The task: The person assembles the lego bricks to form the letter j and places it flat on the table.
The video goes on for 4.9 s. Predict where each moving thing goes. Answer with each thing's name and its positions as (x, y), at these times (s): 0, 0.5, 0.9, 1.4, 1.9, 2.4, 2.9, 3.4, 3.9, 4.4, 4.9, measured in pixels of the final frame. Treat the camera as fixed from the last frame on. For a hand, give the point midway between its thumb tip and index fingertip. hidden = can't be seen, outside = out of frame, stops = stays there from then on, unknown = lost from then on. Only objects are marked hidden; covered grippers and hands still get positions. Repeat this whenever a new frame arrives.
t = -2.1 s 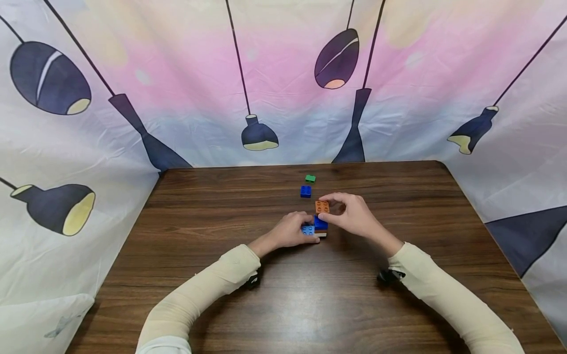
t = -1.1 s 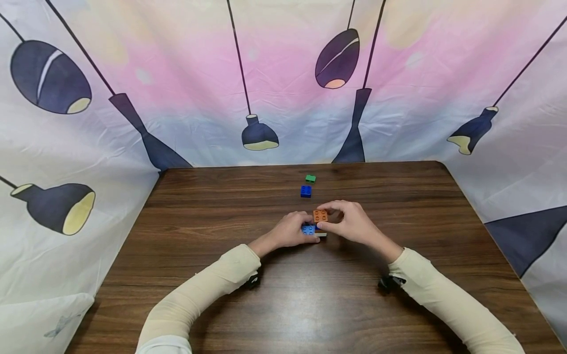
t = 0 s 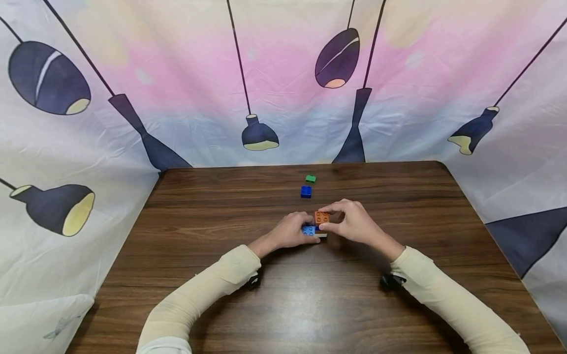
dark blue square lego brick: (306, 192) (306, 192) (306, 192) (306, 192) (306, 192) (306, 192) (306, 192) (306, 193) (307, 192) (314, 189) (320, 191)
right hand: (312, 219) (311, 221) (312, 220) (316, 211) (315, 197) (306, 191) (301, 191) (298, 191) (300, 191) (307, 188) (312, 190)

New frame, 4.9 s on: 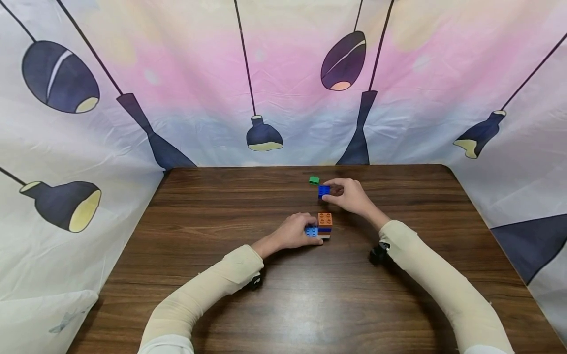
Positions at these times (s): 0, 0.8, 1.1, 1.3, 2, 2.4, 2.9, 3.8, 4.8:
dark blue square lego brick: (324, 192) (325, 195) (327, 198) (327, 201) (327, 212) stops
left hand: (315, 235) (315, 235) (315, 235) (315, 235) (315, 236) (314, 236) (314, 237) (314, 235) (297, 233)
right hand: (316, 191) (317, 194) (319, 198) (319, 201) (318, 212) (318, 214) (318, 216) (318, 217) (324, 218)

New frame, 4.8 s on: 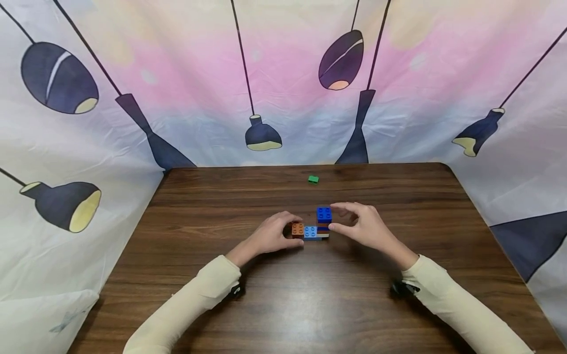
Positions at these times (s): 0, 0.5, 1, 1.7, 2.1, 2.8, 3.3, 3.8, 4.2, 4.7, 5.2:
orange square lego brick: (323, 225) (323, 225) (321, 218) (320, 205) (320, 199) stops
dark blue square lego brick: (324, 214) (324, 215) (323, 207) (322, 196) stops
light blue, white and orange lego assembly: (313, 232) (313, 232) (312, 231) (313, 226) (312, 224) stops
left hand: (296, 232) (294, 231) (294, 228) (294, 223) (293, 219) (294, 217) (293, 216) (296, 215) (299, 219) stops
right hand: (323, 217) (321, 217) (321, 209) (318, 198) (316, 196) (315, 194) (315, 196) (318, 185) (314, 178) (308, 179) (311, 182)

